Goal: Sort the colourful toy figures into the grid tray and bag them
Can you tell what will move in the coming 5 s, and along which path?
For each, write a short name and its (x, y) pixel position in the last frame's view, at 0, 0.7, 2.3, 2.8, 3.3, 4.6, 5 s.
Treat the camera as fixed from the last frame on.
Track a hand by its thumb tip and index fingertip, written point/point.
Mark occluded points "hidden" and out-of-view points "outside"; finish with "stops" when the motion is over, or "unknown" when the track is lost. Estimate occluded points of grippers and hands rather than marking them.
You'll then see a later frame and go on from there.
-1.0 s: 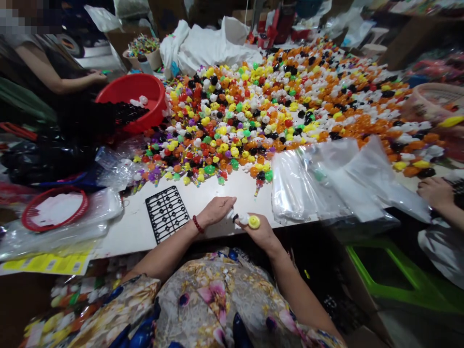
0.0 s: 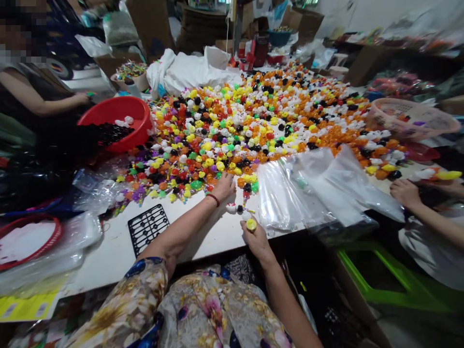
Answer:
yellow toy figure: (251, 224) (237, 233) (220, 213) (222, 213) (225, 213) (220, 230) (226, 220)
white ghost toy: (229, 178) (211, 222) hidden hidden hidden hidden hidden
green toy figure: hidden hidden (208, 193) (213, 202) (217, 211) (210, 229) (227, 199)
green toy figure: hidden hidden hidden hidden (202, 182) (207, 229) (224, 197)
left hand: (234, 184)/(236, 183) (217, 212)/(214, 218) (211, 196)/(210, 191) (201, 183)/(197, 182) (199, 184)/(199, 181) (205, 214)/(206, 226) (190, 196)/(191, 193)
right hand: (240, 221)/(239, 213) (226, 227)/(222, 218) (218, 208)/(216, 190) unknown

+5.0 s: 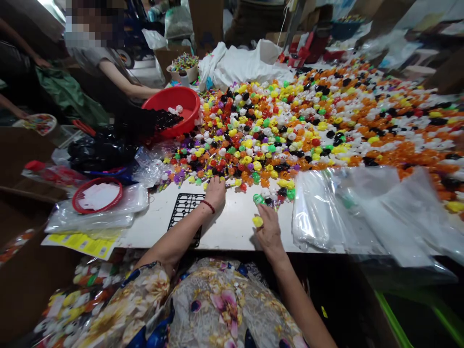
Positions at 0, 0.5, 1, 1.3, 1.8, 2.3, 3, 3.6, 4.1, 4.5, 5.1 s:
yellow toy figure: (257, 221) (240, 217) (241, 215) (243, 214) (253, 216) (255, 226) (252, 229) (242, 221) (251, 216) (259, 218) (257, 223)
yellow toy figure: hidden hidden hidden (237, 176) (237, 195) (238, 210) (241, 221) (292, 203) stops
orange toy figure: hidden hidden hidden hidden hidden hidden hidden hidden (253, 183) (247, 199) (249, 211)
left hand: (224, 189)/(225, 186) (241, 188)/(244, 187) (245, 168)/(248, 162) (237, 181)/(239, 177) (238, 193)/(235, 191) (244, 211)/(239, 207) (250, 225)/(242, 222) (229, 204)/(231, 204) (250, 195)/(254, 190) (246, 192)/(244, 194) (252, 209)/(247, 210)
right hand: (258, 217)/(253, 204) (244, 220)/(240, 199) (244, 223)/(241, 203) (242, 219)/(239, 205) (244, 215)/(243, 209) (247, 224)/(245, 215) (247, 230)/(243, 233) (249, 221)/(242, 202) (249, 219)/(247, 201) (252, 218)/(250, 208) (253, 224)/(252, 217)

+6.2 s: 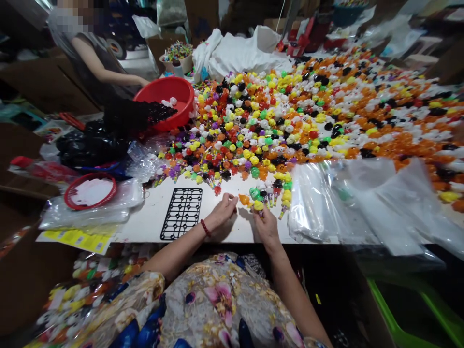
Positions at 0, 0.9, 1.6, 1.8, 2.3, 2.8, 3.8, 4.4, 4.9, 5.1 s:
yellow toy figure: (257, 206) (249, 206) (257, 208) (253, 214) (257, 215) (250, 216) (245, 218) (270, 211) (252, 210) (248, 205)
orange toy figure: (244, 200) hidden hidden hidden (281, 223) stops
green toy figure: hidden hidden (238, 201) (236, 206) (240, 214) (241, 218) (238, 217) (242, 199) stops
small red toy piece: hidden (246, 200) (248, 203) (245, 209) (249, 216) hidden hidden (249, 197) stops
left hand: (238, 198)/(235, 202) (259, 180)/(262, 177) (241, 200)/(238, 199) (240, 202)/(236, 203) (245, 207)/(240, 211) (247, 208)/(239, 214) (245, 205)/(237, 213) (242, 175)/(244, 174) unknown
right hand: (254, 208)/(252, 209) (247, 208)/(243, 196) (252, 209)/(247, 201) (251, 216)/(244, 206) (252, 218)/(248, 217) (245, 219)/(249, 227) (240, 221)/(241, 228) (264, 212)/(261, 208) (254, 215)/(249, 205) (251, 209)/(245, 201)

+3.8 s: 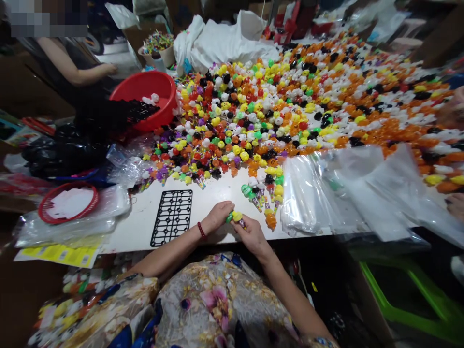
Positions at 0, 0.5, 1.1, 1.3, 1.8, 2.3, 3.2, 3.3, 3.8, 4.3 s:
yellow toy figure: (236, 217) (262, 207) (243, 208) (239, 204) (235, 212) (237, 216) hidden hidden hidden hidden
green toy figure: (229, 217) (231, 197) stops
white ghost toy: hidden hidden hidden (219, 188) (226, 208) (230, 214) hidden hidden hidden hidden
left hand: (236, 204)/(229, 212) (232, 172)/(234, 171) unknown
right hand: (232, 220)/(233, 228) (255, 209)/(253, 205) (245, 213)/(240, 203) (241, 208)/(235, 200) (240, 215)/(232, 208) (237, 217)/(231, 216) (246, 204)/(245, 189) (246, 202)/(243, 187) (238, 186)/(229, 176) (244, 188)/(240, 184)

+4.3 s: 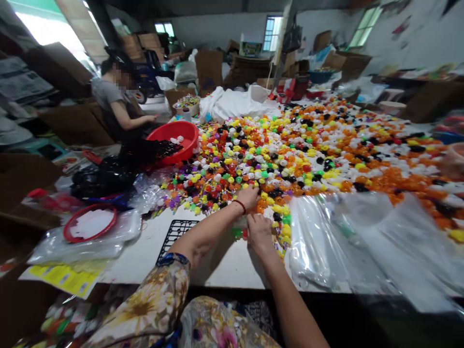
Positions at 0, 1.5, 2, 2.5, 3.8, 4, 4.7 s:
yellow toy figure: (258, 191) (240, 244) (233, 239) hidden hidden hidden hidden
black toy figure: hidden hidden hidden hidden hidden (217, 237) (233, 237)
small red toy piece: hidden hidden hidden hidden hidden (212, 231) (222, 231)
left hand: (258, 196)/(257, 193) (242, 233)/(237, 242) (235, 228)/(231, 238) (218, 222)/(218, 229) (204, 200)/(208, 199) (214, 181)/(218, 175) (213, 184)/(211, 186)
right hand: (250, 224)/(245, 219) (243, 248)/(246, 251) (239, 241)/(239, 244) (250, 228)/(250, 225) unknown

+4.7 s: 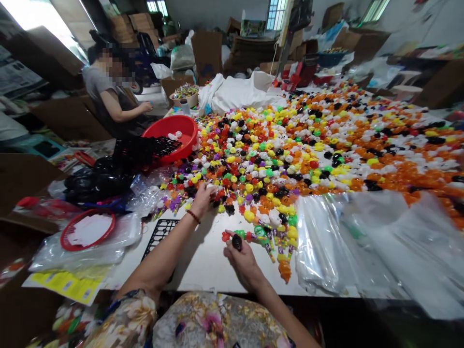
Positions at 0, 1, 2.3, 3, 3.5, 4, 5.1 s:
black toy figure: (237, 242) (240, 248) (241, 244) (264, 237) hidden hidden (256, 251)
small red toy piece: (225, 236) (232, 244) hidden hidden hidden hidden hidden
white ghost toy: (211, 189) (223, 232) hidden hidden hidden hidden hidden
small orange toy piece: hidden hidden hidden (260, 223) hidden hidden (237, 245)
green toy figure: hidden hidden hidden hidden hidden (217, 190) (226, 244)
left hand: (216, 186)/(213, 186) (227, 227)/(225, 237) (203, 196)/(206, 188) (258, 203)/(262, 194) (270, 180)/(275, 180) (229, 187)/(224, 188) (229, 240)/(230, 241)
right hand: (225, 239)/(222, 233) (235, 246)/(229, 242) (239, 243)/(228, 238) (254, 232)/(258, 212) unknown

